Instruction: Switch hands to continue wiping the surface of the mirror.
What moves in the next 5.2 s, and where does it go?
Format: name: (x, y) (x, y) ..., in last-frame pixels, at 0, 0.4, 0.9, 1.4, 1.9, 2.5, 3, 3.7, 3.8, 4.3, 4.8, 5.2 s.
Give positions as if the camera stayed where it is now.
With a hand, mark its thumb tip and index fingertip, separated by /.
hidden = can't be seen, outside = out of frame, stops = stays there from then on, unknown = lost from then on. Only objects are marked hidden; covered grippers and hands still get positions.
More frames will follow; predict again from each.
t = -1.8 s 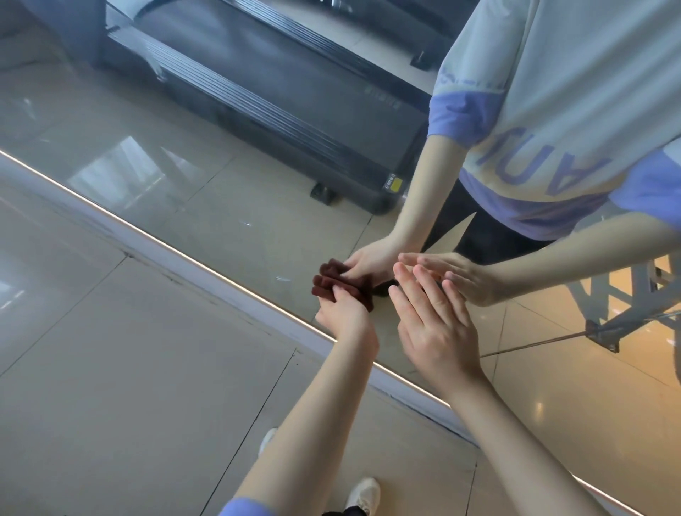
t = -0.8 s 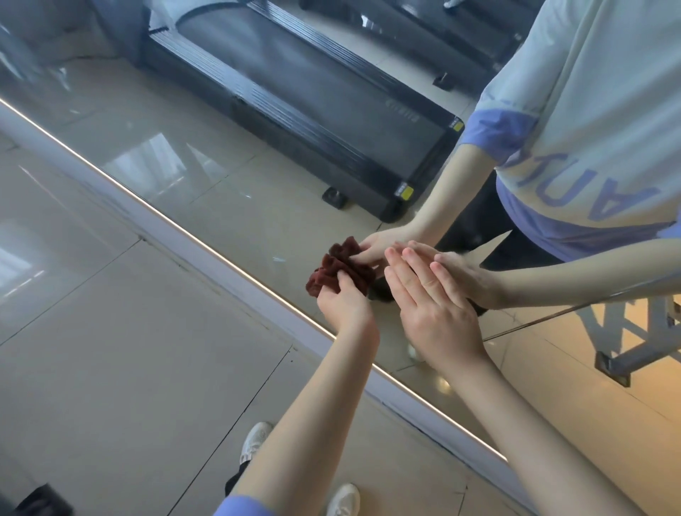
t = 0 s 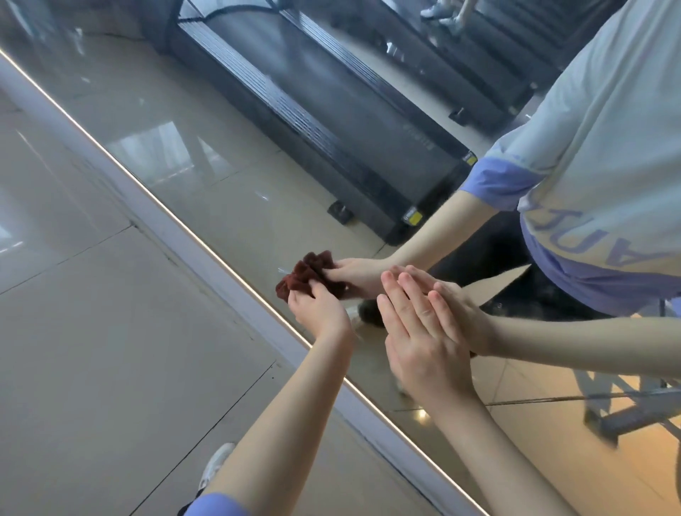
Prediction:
dark red cloth: (302, 282) (289, 278) (273, 274) (297, 294) (317, 310) (354, 341) (341, 328) (339, 324) (324, 315) (309, 300) (295, 278) (274, 251)
left hand: (309, 279)/(302, 278) (296, 273)/(289, 274) (276, 269)/(272, 273) (303, 294)/(297, 292) (326, 307)/(325, 308) (364, 343)/(359, 341) (348, 328)/(348, 328) (344, 325)/(342, 319) (326, 317)/(323, 314) (313, 299)/(310, 295) (298, 271)/(294, 266) (276, 242)/(277, 239)
right hand: (398, 311)/(387, 276) (390, 307)/(379, 277) (371, 300)/(364, 275) (369, 302)/(364, 275) (414, 336)/(404, 303) (417, 345)/(406, 314) (415, 345)/(409, 319) (417, 344)/(409, 324) (416, 344)/(408, 326) (399, 338)/(389, 311) (375, 310)/(365, 279) (355, 293)/(344, 264)

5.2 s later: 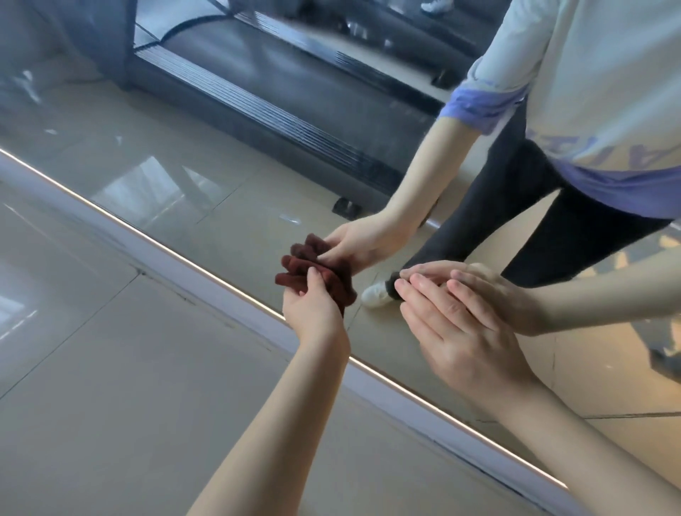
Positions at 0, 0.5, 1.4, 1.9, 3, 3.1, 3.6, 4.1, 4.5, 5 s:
dark red cloth: (313, 279) (302, 237) (285, 228) (280, 224) (272, 223) (278, 220) (281, 207) (283, 209) (280, 207) (272, 211)
left hand: (313, 268)/(313, 265) (305, 234)/(306, 224) (289, 215)/(280, 218) (289, 217)/(287, 221) (164, 147)/(139, 151) (149, 112)/(138, 126) (166, 51)/(186, 108) (179, 132)/(171, 50) (175, 120)/(169, 48) (167, 111)/(162, 44)
right hand: (426, 310)/(407, 279) (407, 267)/(387, 241) (417, 245)/(392, 215) (417, 254)/(393, 227) (288, 242)/(285, 223) (283, 239)/(288, 223) (292, 202)/(293, 208) (289, 207)/(294, 210) (282, 207)/(295, 205) (270, 207)/(291, 210)

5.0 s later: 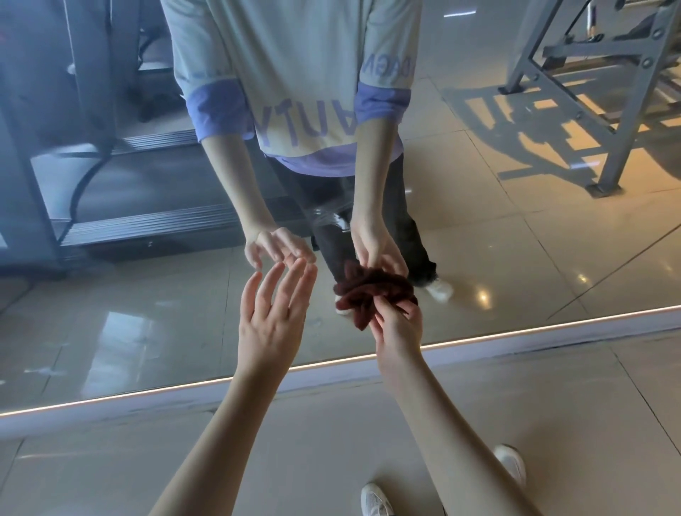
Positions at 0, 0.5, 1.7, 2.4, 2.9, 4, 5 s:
dark red cloth: (373, 299) (404, 304) (355, 308) (387, 278) (353, 258) (376, 236) (393, 223)
left hand: (294, 292)/(302, 265) (293, 266)/(281, 239) (267, 273)/(281, 246) (257, 263)/(265, 237) (259, 235)/(239, 200) (258, 240)/(246, 207) (254, 239)/(245, 207)
right hand: (374, 298)/(381, 289) (385, 300)/(400, 297) (346, 307)/(369, 304) (382, 278)/(404, 271) (326, 264)/(353, 244) (376, 230)/(401, 215) (393, 211)/(416, 199)

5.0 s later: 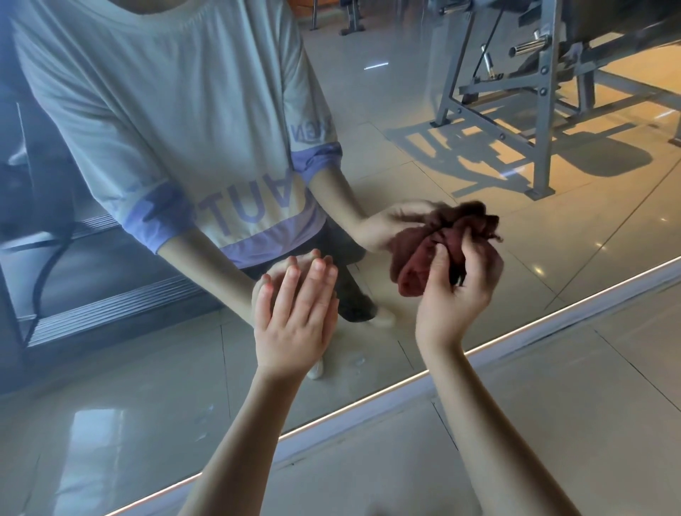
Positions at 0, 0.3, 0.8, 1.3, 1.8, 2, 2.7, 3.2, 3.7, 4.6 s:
dark red cloth: (442, 255) (427, 266) (439, 290) (395, 317) (412, 325) (390, 331) (354, 349) (356, 346) (376, 357) (349, 374)
left hand: (326, 292)/(327, 266) (327, 292)/(326, 266) (327, 292)/(327, 265) (309, 321)/(322, 297) (307, 330)/(320, 309) (301, 349)/(313, 324) (291, 352)/(308, 329) (282, 362)/(297, 341) (300, 365)/(310, 347) (302, 378)/(317, 358)
right hand: (441, 246)/(455, 233) (416, 264)/(434, 247) (443, 283)/(450, 278) (392, 311)/(400, 307) (423, 313)/(427, 307) (387, 333)/(403, 320) (352, 342)/(361, 344) (348, 345)/(360, 343) (377, 348)/(383, 349) (352, 369)/(355, 367)

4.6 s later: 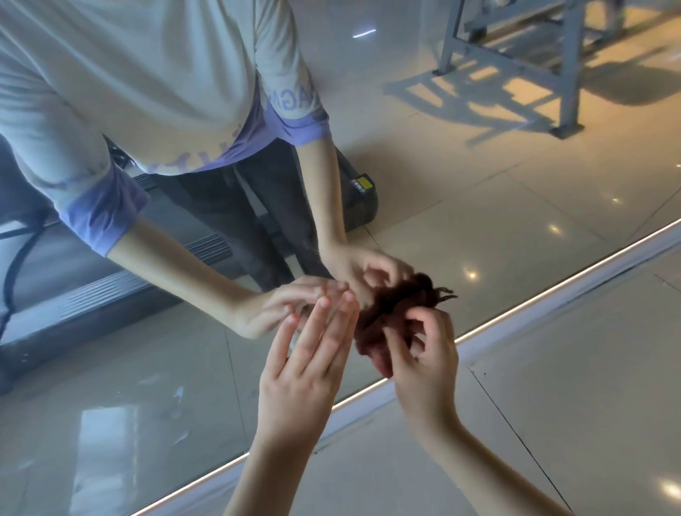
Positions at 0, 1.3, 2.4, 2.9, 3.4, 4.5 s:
dark red cloth: (395, 326) (391, 338) (337, 339) (320, 353) (291, 364) (295, 390)
left hand: (324, 333)/(346, 300) (266, 359)/(286, 327) (189, 394)/(194, 367) (185, 398)/(189, 373) (175, 406)/(187, 376) (145, 417)/(136, 396)
right hand: (397, 318)/(404, 312) (390, 325)/(398, 317) (333, 335)/(355, 311) (309, 360)/(330, 335) (277, 378)/(284, 356) (287, 386)/(303, 370)

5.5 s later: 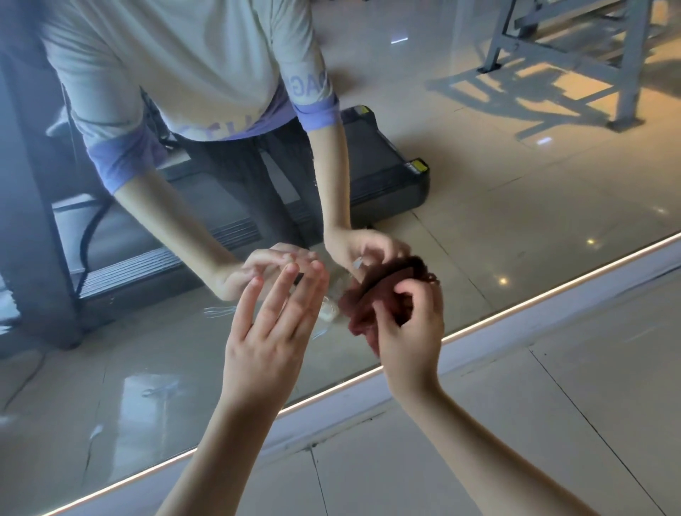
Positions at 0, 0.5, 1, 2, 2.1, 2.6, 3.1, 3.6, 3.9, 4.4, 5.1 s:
dark red cloth: (386, 304) (416, 266) (353, 296) (388, 267) (366, 282) (327, 319) (344, 336) (289, 358) (312, 352) (231, 345) (219, 340)
left hand: (294, 302)/(313, 267) (271, 303)/(279, 266) (251, 305)/(248, 271) (238, 328)/(253, 293) (237, 327)/(247, 294) (233, 331)/(228, 300) (214, 332)/(222, 303) (208, 336)/(219, 306) (192, 343)/(196, 314) (150, 353)/(138, 323) (126, 357)/(101, 327)
right hand: (381, 301)/(393, 290) (415, 261)/(446, 242) (346, 292)/(358, 278) (384, 261)/(401, 243) (356, 284)/(372, 263) (334, 309)/(353, 288) (352, 328)/(365, 312) (298, 347)/(305, 339) (316, 349)/(327, 336) (229, 339)/(230, 319) (227, 345)/(209, 327)

